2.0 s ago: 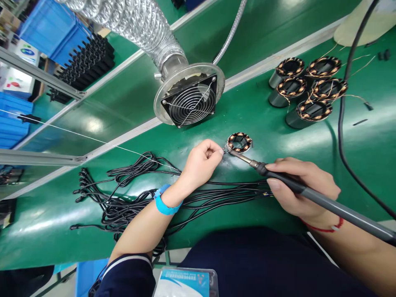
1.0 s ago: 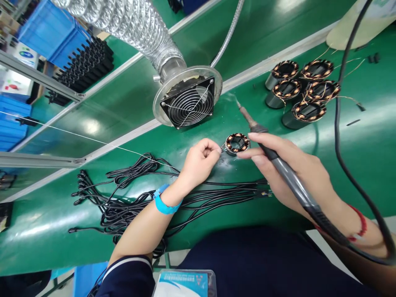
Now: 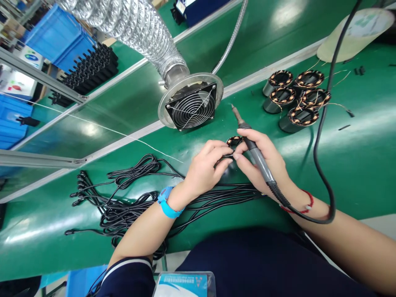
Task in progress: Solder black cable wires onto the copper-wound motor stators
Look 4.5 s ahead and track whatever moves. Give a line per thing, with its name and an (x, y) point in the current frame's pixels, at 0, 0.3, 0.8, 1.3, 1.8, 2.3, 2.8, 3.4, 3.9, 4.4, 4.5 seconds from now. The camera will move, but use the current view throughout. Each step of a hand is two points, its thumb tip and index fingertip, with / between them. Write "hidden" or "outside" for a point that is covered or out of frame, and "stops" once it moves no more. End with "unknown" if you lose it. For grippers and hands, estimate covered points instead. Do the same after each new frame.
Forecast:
soldering iron: (256, 154) (257, 157) (259, 154) (305, 191) (301, 192) (289, 178) (264, 150) (250, 151) (251, 158) (250, 156) (261, 151)
copper-wound motor stator: (235, 144) (233, 146) (236, 147) (237, 147) (237, 147) (237, 147) (236, 146) (235, 148) (237, 160) (233, 159) (162, 135)
left hand: (230, 158)/(233, 158) (222, 156)/(225, 161) (225, 156)/(224, 158) (230, 160)/(228, 162) (229, 159)/(228, 161) (230, 159)/(228, 162) (230, 158)/(228, 160) (224, 156)/(220, 160) (234, 159)/(225, 161) (225, 159)/(225, 168) (205, 147)/(207, 156)
right hand: (235, 153)/(235, 131) (238, 157)/(233, 138) (239, 152)/(237, 131) (275, 181)/(278, 177) (277, 184)/(275, 179) (264, 172)/(264, 159) (244, 153)/(236, 134) (237, 156)/(228, 138) (234, 163)/(226, 146) (235, 153)/(229, 139) (240, 151)/(238, 131)

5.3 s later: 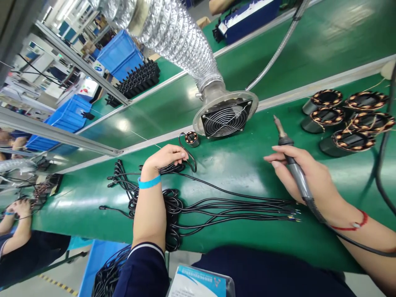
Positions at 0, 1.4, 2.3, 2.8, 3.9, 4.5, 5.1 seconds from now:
soldering iron: (295, 167) (331, 194) (261, 181) (266, 177) (266, 180) (286, 168) (344, 172)
copper-wound motor stator: (348, 144) (348, 144) (249, 174) (250, 171) (250, 173) (262, 165) (262, 165)
black cable: (170, 167) (162, 169) stops
black cable: hidden (229, 192) (229, 192) (229, 192) (229, 192) (242, 195) (254, 182)
left hand: (187, 157)/(186, 160) (233, 171)/(228, 166) (227, 175)/(229, 179) (239, 172)/(242, 178) (230, 161)/(230, 167) (250, 198)/(248, 192) (255, 189)/(250, 185)
right hand: (273, 163)/(270, 148) (300, 188)/(294, 172) (243, 181)/(245, 163) (249, 178)/(247, 160) (248, 179)/(244, 164) (270, 172)/(261, 150) (303, 161)/(309, 143)

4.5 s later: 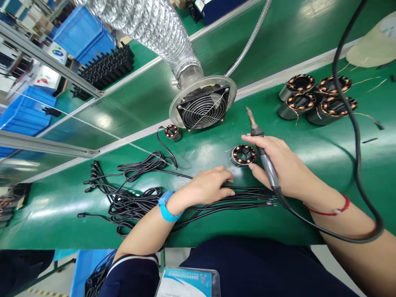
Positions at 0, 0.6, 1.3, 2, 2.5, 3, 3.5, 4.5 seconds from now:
soldering iron: (264, 157) (317, 158) (306, 159) (275, 173) (263, 172) (280, 188) (276, 187) (274, 184)
black cable: (224, 186) (233, 175) (239, 176) (223, 173) (215, 169) (199, 180) stops
left hand: (232, 188)/(231, 183) (235, 181)/(231, 177) (242, 169)/(234, 170) (245, 168)/(236, 175) (231, 167)/(226, 171) (218, 152)/(218, 156) stops
right hand: (249, 162)/(240, 140) (279, 149)/(285, 130) (266, 160)/(271, 141) (246, 173)/(251, 158) (243, 168)/(242, 150) (255, 177)/(256, 171) (254, 177)/(255, 172) (252, 176)/(253, 167)

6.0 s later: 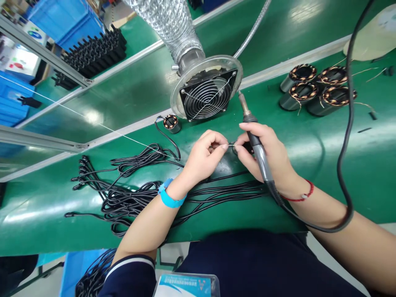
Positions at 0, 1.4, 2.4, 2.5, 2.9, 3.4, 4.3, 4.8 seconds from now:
soldering iron: (258, 148) (302, 179) (289, 168) (296, 160) (272, 153) (306, 180) (293, 162) (278, 156)
black cable: (211, 150) (213, 180) (211, 182) stops
left hand: (228, 145)/(226, 149) (228, 154)/(228, 154) (228, 152)/(227, 153) stops
right hand: (237, 146)/(235, 128) (276, 175)/(271, 168) (263, 163)/(263, 143) (263, 154)/(259, 132) (250, 149)/(245, 127) (277, 173)/(274, 164) (263, 156)/(259, 132) (252, 154)/(255, 130)

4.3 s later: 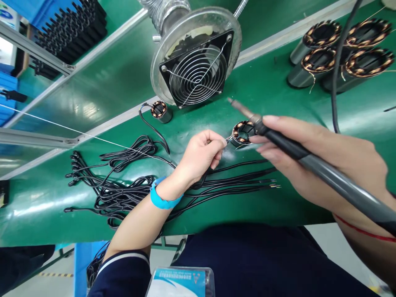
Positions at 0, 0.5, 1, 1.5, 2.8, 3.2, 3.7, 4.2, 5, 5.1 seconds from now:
soldering iron: (300, 154) (280, 146) (273, 145) (264, 146) (322, 175) (314, 190) (311, 187) (305, 154) (268, 138) (271, 135)
black cable: (202, 179) (201, 178) (201, 178) (205, 144) (214, 147) (214, 146) (214, 146) (213, 146) (221, 145) (217, 145)
left hand: (224, 143)/(222, 146) (225, 142)/(221, 145) (225, 142)/(221, 144) (226, 140)/(223, 145) (225, 146)/(228, 149) (224, 147)/(228, 149) (225, 147)/(228, 149) (225, 146)/(228, 148) (232, 142)/(235, 140) (229, 144)/(228, 132)
right hand: (261, 147)/(257, 117) (249, 144)/(251, 114) (247, 143)/(245, 116) (240, 145)/(237, 121) (277, 162)/(282, 146) (279, 176)/(276, 172) (275, 174)/(273, 168) (265, 146)/(249, 128) (246, 138)/(234, 122) (249, 137)/(237, 119)

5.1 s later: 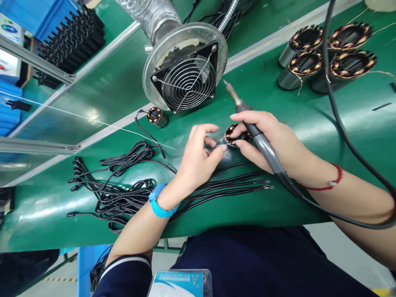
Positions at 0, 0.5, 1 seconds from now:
soldering iron: (259, 138) (250, 144) (247, 153)
copper-wound motor stator: (236, 136) (235, 154) (233, 152)
black cable: (210, 148) (192, 174) (195, 173)
left hand: (222, 147)/(219, 135) (214, 147)/(210, 148) (215, 141)/(212, 150)
right hand: (239, 140)/(226, 123) (240, 143)/(222, 131) (227, 154)/(217, 137)

